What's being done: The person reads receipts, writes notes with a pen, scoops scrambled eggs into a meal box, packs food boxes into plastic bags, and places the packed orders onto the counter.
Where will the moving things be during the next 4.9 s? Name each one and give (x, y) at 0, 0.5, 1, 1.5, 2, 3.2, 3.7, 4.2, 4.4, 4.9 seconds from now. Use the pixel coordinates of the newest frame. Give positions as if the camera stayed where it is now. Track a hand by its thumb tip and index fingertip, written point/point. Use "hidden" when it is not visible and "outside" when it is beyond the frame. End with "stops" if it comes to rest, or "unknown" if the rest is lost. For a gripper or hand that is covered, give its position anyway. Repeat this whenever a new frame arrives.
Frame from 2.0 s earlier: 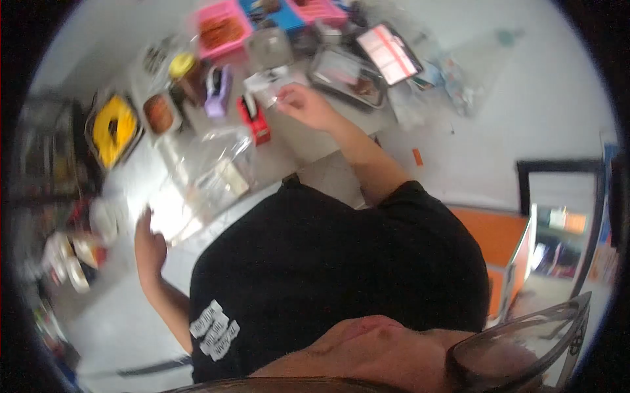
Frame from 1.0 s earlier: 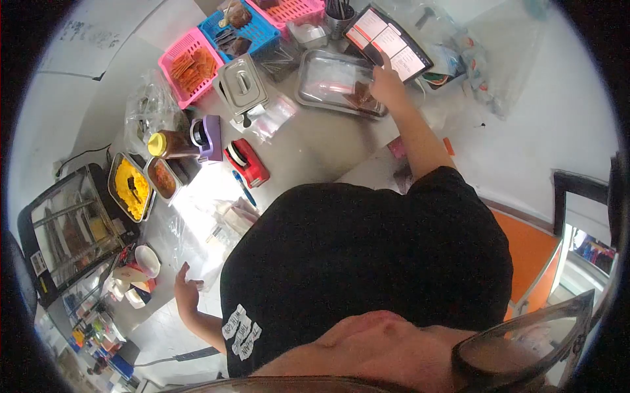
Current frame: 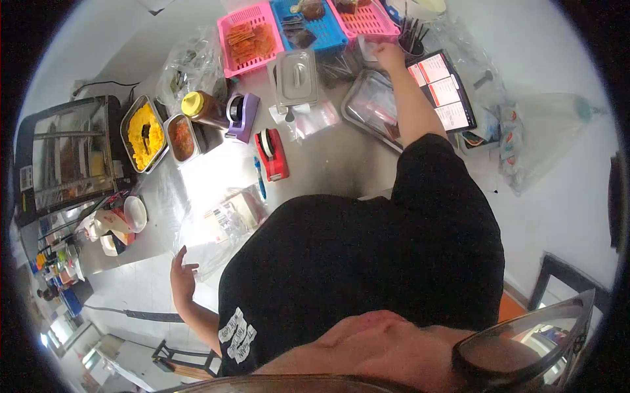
clear plastic carrier bag: (215, 226) (215, 226) (215, 226) (215, 226) (215, 226) (204, 252) (197, 216) (188, 236) (185, 252) (218, 230)
small clear plastic packet: (369, 46) (361, 45) (371, 44) (175, 221) (167, 264) (186, 255) hidden hidden hidden hidden
left hand: (183, 272)/(179, 249) (179, 274)/(177, 251) (175, 278)/(174, 255) (169, 279)/(160, 267) (171, 269)/(173, 266) (189, 250)/(187, 235) (187, 241)/(190, 239) (170, 247)/(172, 240) (164, 254)/(149, 243) (180, 272)/(178, 261)
right hand: (368, 52)/(372, 50) (364, 50)/(366, 48) (388, 37)/(390, 36) (195, 223)/(194, 212) (180, 269)/(183, 262) (194, 248)/(195, 242) (380, 37)/(380, 30) (209, 179)/(204, 165) (168, 240)/(162, 234) (240, 250)/(247, 245)

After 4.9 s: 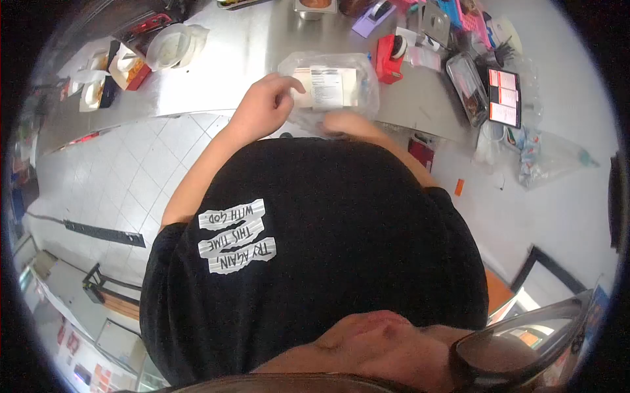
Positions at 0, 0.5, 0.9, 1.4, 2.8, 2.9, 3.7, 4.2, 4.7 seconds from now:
closed food box with label: (326, 87) (323, 89) (312, 96) (333, 126) (305, 80) (308, 77) stops
clear plastic carrier bag: (330, 86) (348, 88) (319, 92) (375, 103) (302, 76) (305, 75) (300, 75) (304, 73) (303, 79)
left hand: (284, 98)/(298, 79) (282, 74)/(285, 60) (340, 48)/(352, 32) (358, 107)/(376, 105) (315, 69)/(306, 64) (325, 67)/(309, 63) (313, 65)/(299, 68) (316, 65)/(302, 66) (311, 67)/(302, 69)
right hand: (322, 128)/(329, 127) (407, 87)/(406, 80) (340, 64)/(344, 48) (488, 74)/(516, 83) (488, 96)/(490, 100) (493, 101)/(496, 106) (488, 104)/(490, 107) (489, 100)/(491, 104) (468, 46)/(467, 47)

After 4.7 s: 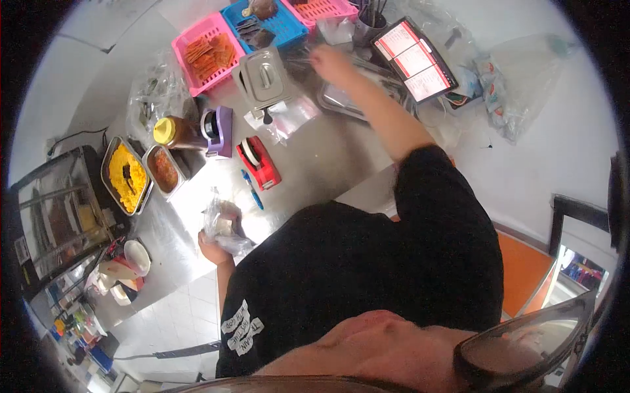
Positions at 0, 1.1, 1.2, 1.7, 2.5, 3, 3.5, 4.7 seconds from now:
closed food box with label: (226, 220) (209, 249) (206, 261) (201, 266) (208, 265) (208, 264) (208, 265) hidden
clear plastic carrier bag: (225, 221) (209, 269) (210, 276) (206, 273) (186, 249) (191, 249) (191, 251) hidden
left hand: (213, 231)/(211, 232) (211, 249)/(212, 241) (211, 247)/(212, 240) (202, 249)/(202, 243) (200, 240)/(200, 241) (204, 243)/(203, 239) (203, 244)/(203, 241) (332, 267)/(339, 251)
right hand: (315, 61)/(318, 59) (204, 220)/(205, 218) (203, 238)/(204, 237) (208, 243)/(206, 238) (204, 244)/(205, 239) (207, 240)/(206, 235) (205, 239)/(206, 234) (496, 362)/(494, 364)

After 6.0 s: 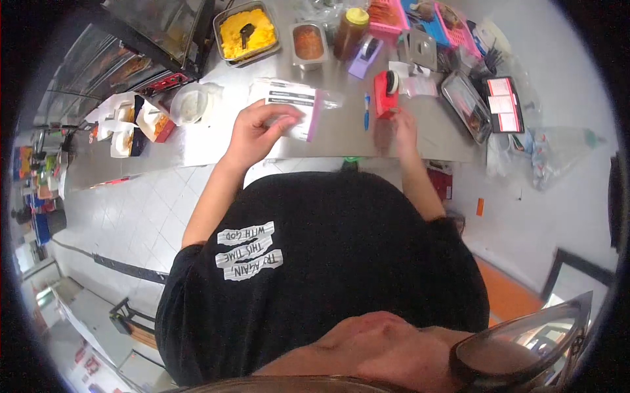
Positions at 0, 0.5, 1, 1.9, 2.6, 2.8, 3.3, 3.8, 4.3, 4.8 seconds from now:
receipt with purple stripe: (293, 110) (315, 98) (310, 110) (467, 364) (478, 374) (479, 374) (483, 373) stops
white printed receipt: outside outside outside outside outside outside outside (457, 374) (397, 279) (252, 174)
left hand: (295, 121)/(297, 113) (318, 108)/(321, 100) (313, 122)/(317, 114) (470, 374)/(476, 377) (479, 383)/(485, 383) (477, 383)/(484, 382) (479, 382)/(487, 380) (458, 384)/(475, 371) (379, 282)/(400, 284) (252, 173)/(262, 163)
right hand: (397, 112)/(394, 108) (402, 108)/(401, 108) (394, 121)/(398, 122) (453, 365)/(455, 366) outside outside outside (446, 375)/(448, 384) (425, 307)/(441, 318) (285, 152)/(288, 144)

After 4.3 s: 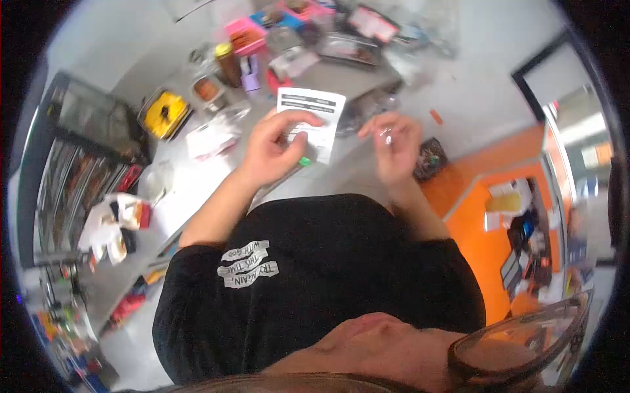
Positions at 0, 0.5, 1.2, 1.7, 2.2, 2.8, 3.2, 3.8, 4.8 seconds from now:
closed food box with label: (211, 140) (211, 140) (211, 140) (225, 156) (225, 132) (231, 130) (238, 120) (580, 176) hidden
clear plastic carrier bag: (217, 134) (217, 134) (217, 134) (235, 154) (232, 118) (237, 116) (246, 108) (583, 174) hidden
white printed receipt: (308, 123) (201, 169) (211, 146) (215, 142) (224, 126) (229, 127) (240, 118) (580, 173) hidden
left hand: (301, 138)/(314, 123) (200, 167)/(202, 156) (198, 152)/(196, 156) (199, 151)/(199, 161) (230, 144)/(236, 149) (210, 187)/(212, 183) (220, 226)/(221, 221) (358, 177)/(359, 173) (279, 245)/(279, 246)
right hand: (369, 135)/(389, 127) (215, 142)/(214, 136) (230, 124)/(231, 124) (238, 122)/(243, 122) (237, 146)/(241, 153) (231, 114)/(244, 106) (254, 101)/(257, 109) (599, 171)/(597, 170) (529, 144)/(529, 137)

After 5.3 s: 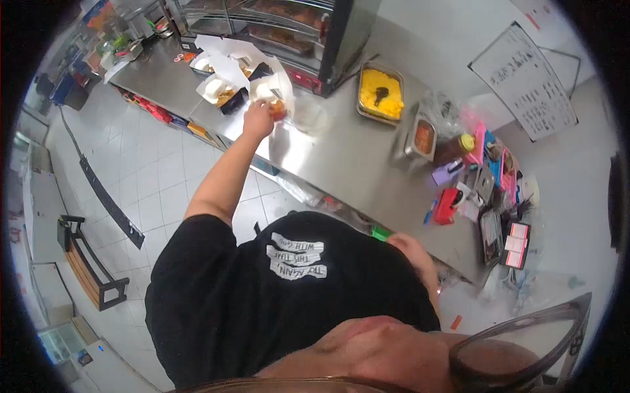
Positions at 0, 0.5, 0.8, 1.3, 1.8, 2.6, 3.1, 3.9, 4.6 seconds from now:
white printed receipt: hidden (231, 80) (198, 89) (268, 66) (339, 69) (360, 115) (356, 110) (362, 121) (302, 118)
red meal box with rice and chicken: (271, 101) (269, 98) (267, 107) (314, 168) (368, 158) stops
black serving scoop: (380, 95) (380, 95) (380, 95) (380, 95) (380, 95) (387, 84) (392, 87) (377, 96) (409, 107)
left hand: (270, 118)/(270, 112) (231, 85)/(231, 79) (199, 99)/(199, 84) (245, 77)/(267, 52) (334, 68)/(340, 64) (362, 101)/(356, 108) (361, 97)/(356, 103) (362, 108)/(360, 115) (297, 118)/(304, 110)
right hand: (391, 244)/(389, 243) (267, 118)/(263, 133) (267, 123)/(263, 133) (342, 166)/(341, 179) (401, 111)/(401, 119) (382, 94)/(383, 95) (395, 92)/(395, 97) (381, 102)/(380, 103) (416, 111)/(412, 116)

